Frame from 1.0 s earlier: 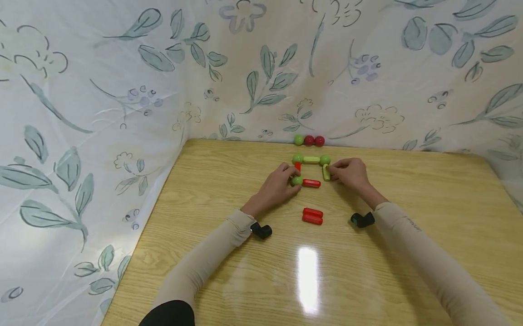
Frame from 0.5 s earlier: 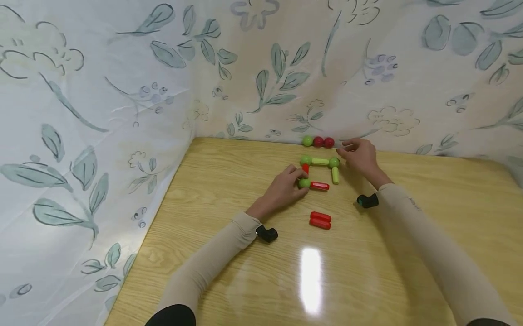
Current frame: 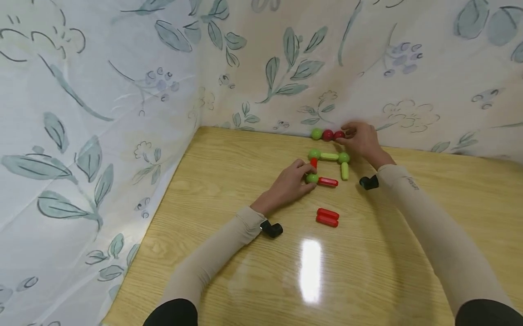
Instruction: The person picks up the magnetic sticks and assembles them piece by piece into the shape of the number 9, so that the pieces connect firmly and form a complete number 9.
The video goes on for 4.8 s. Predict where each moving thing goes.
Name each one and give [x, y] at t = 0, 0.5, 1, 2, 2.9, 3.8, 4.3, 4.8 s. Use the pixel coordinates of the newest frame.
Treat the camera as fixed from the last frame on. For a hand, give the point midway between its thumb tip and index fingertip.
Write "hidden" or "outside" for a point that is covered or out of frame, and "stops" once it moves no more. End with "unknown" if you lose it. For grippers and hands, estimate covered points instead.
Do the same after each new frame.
dark red magnetic ball: [339, 136] [339, 136] [349, 137] [361, 166] [352, 181] [343, 185] stops
right hand: [342, 135] [341, 135] [351, 137] [364, 166] [356, 181] [346, 187] [347, 185] [349, 171]

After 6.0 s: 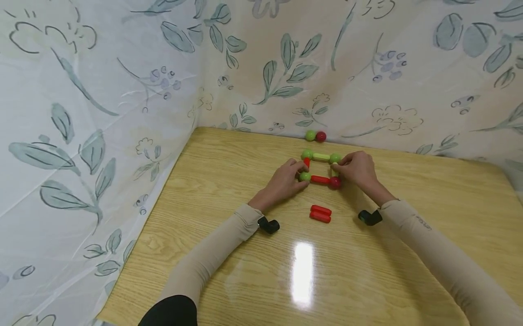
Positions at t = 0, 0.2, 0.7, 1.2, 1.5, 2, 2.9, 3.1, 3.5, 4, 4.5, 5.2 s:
red magnetic stick: [321, 210] [321, 210] [321, 210] [321, 209] [320, 210] [324, 204] [337, 197] stops
left hand: [310, 178] [310, 178] [310, 178] [310, 178] [310, 178] [310, 178] [310, 177] [310, 177] [310, 177] [309, 169] [302, 146] [310, 133]
right hand: [339, 167] [341, 166] [328, 196] [322, 211] [322, 213] [327, 209] [340, 199] [340, 197] stops

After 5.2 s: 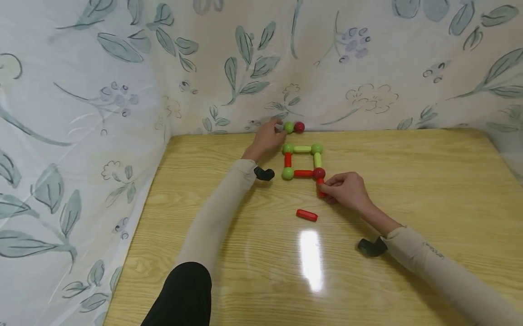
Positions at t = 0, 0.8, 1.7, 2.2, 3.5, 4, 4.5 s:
green magnetic ball: [288, 127] [289, 127] [279, 131] [270, 142] [280, 169] [304, 188] [316, 193]
red magnetic stick: [321, 188] [321, 188] [321, 188] [321, 189] [319, 180] stops
left hand: [285, 127] [291, 126] [282, 130] [272, 142] [283, 171] [307, 190] [319, 196]
right hand: [324, 188] [324, 188] [324, 188] [324, 189] [322, 179] stops

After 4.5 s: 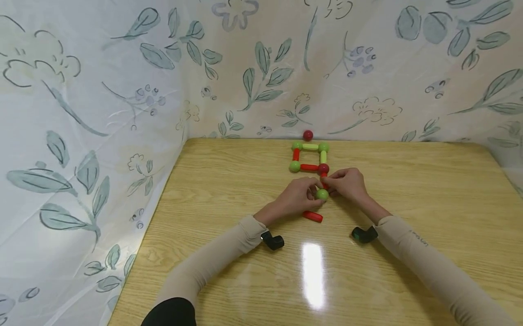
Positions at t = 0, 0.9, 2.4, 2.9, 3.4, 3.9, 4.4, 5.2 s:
green magnetic ball: [322, 195] [324, 195] [325, 194] [325, 194] [327, 197] [327, 196] [331, 196] [335, 196]
red magnetic stick: [312, 216] [312, 216] [309, 205] [308, 196] [312, 195] [312, 196] [316, 197] [316, 197]
left hand: [325, 197] [322, 198] [311, 207] [310, 199] [313, 198] [313, 197] [305, 191] [287, 154]
right hand: [327, 181] [328, 186] [326, 195] [326, 196] [329, 197] [329, 197] [332, 197] [335, 198]

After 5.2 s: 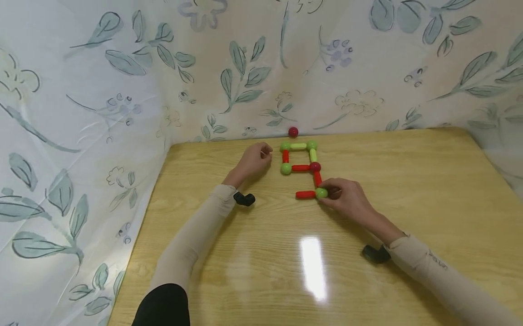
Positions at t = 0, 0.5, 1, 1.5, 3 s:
dark red magnetic ball: [293, 132] [293, 132] [293, 132] [294, 131] [266, 151]
left hand: [273, 154] [276, 141] [289, 130] [297, 129] [270, 152]

